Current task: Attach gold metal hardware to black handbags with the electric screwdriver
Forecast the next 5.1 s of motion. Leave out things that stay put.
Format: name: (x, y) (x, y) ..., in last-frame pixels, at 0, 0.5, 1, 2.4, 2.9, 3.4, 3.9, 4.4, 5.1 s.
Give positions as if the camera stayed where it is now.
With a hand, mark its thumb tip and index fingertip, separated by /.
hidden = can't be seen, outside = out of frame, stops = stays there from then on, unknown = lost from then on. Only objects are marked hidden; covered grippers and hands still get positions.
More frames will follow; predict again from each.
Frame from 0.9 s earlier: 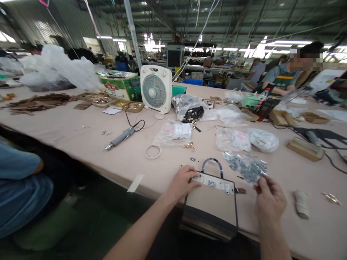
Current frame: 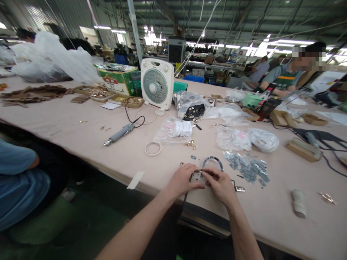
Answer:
black and beige handbag: (209, 204) (207, 202) (207, 202) (218, 203) (216, 201) stops
cloth-wrapped pressing tool: (299, 203) (299, 203) (299, 203) (255, 193) (245, 187) (242, 178) (242, 174) (242, 179) (247, 181)
small silver backing plate: (200, 173) (195, 175) (194, 176) (199, 174) stops
left hand: (205, 187)/(201, 174) (203, 185)/(201, 173) (202, 184)/(200, 173) (232, 198)/(233, 189) (230, 197)/(230, 187) (230, 199)/(230, 189) stops
right hand: (204, 173)/(202, 171) (200, 175)/(197, 174) (199, 176)/(196, 174) (269, 184)/(264, 193) (255, 181)/(249, 191) (247, 165)/(244, 173) (251, 158)/(244, 165) (251, 168)/(244, 177) (254, 170)/(247, 182)

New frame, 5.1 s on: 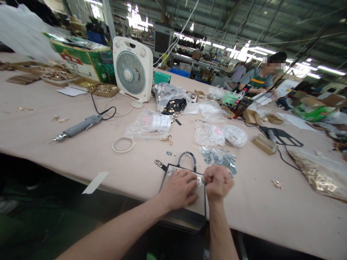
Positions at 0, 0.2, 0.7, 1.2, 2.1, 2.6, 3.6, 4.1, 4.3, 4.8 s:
cloth-wrapped pressing tool: (211, 179) (209, 179) (223, 188) (200, 185) (190, 185) (189, 178) (189, 174) (191, 174) (190, 173) (195, 175)
left hand: (198, 197)/(197, 187) (198, 197)/(196, 187) (186, 188)/(186, 175) (183, 182)/(185, 177) (182, 182)/(184, 178) (182, 183)/(184, 180) (183, 180)/(185, 177) stops
right hand: (219, 168)/(213, 179) (213, 165)/(208, 177) (246, 179)/(236, 186) (219, 179)/(205, 185) (199, 182)/(189, 186) (195, 167)/(187, 176) (193, 160)/(189, 170) (199, 161)/(194, 172) (197, 161)/(193, 172) (201, 164)/(196, 176)

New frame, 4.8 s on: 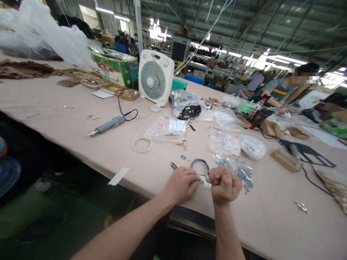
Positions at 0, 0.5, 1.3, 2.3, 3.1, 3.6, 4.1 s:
cloth-wrapped pressing tool: (217, 180) (221, 182) (204, 178) (207, 176) (203, 178) (209, 181) (199, 182)
left hand: (199, 183)/(202, 180) (201, 189)/(202, 179) (199, 191)/(200, 181) (202, 191)/(199, 180) (200, 191)/(200, 180) (188, 194)/(190, 173) (185, 179)/(189, 172)
right hand: (223, 170)/(217, 181) (231, 173)/(224, 182) (209, 166)/(204, 178) (213, 164)/(210, 176) (209, 168)/(206, 180) (224, 169)/(216, 175) (214, 173)/(206, 182)

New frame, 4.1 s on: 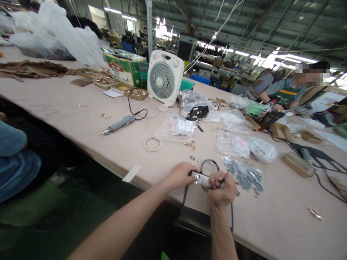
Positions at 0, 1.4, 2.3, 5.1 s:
cloth-wrapped pressing tool: (215, 183) (201, 170) hidden hidden
strip of masking tape: (132, 173) (132, 173) (132, 173) (167, 200)
left hand: (197, 180)/(201, 172) (195, 186)/(196, 178) (201, 186)/(199, 176) (170, 197)/(163, 213)
right hand: (230, 175)/(221, 183) (202, 156)/(199, 166) unknown

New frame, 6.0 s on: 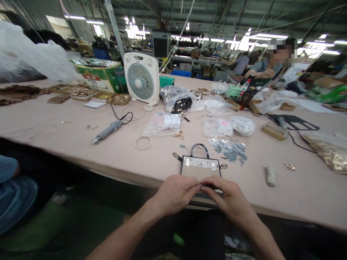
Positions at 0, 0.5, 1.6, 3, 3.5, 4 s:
strip of masking tape: (200, 186) (198, 187) (192, 179) (193, 178) (190, 178) (190, 181)
small piece of masking tape: hidden hidden (216, 169) (212, 163) (214, 165) (214, 165)
left hand: (199, 188)/(198, 194) (197, 187)/(198, 195) (192, 179)/(194, 180) (192, 177)/(195, 178) (188, 181)/(188, 164) (187, 185)/(193, 170)
right hand: (203, 189)/(200, 188) (204, 188)/(202, 192) (220, 167)/(216, 167) (210, 164)/(211, 154) (215, 158)/(215, 156) (193, 181)/(191, 180)

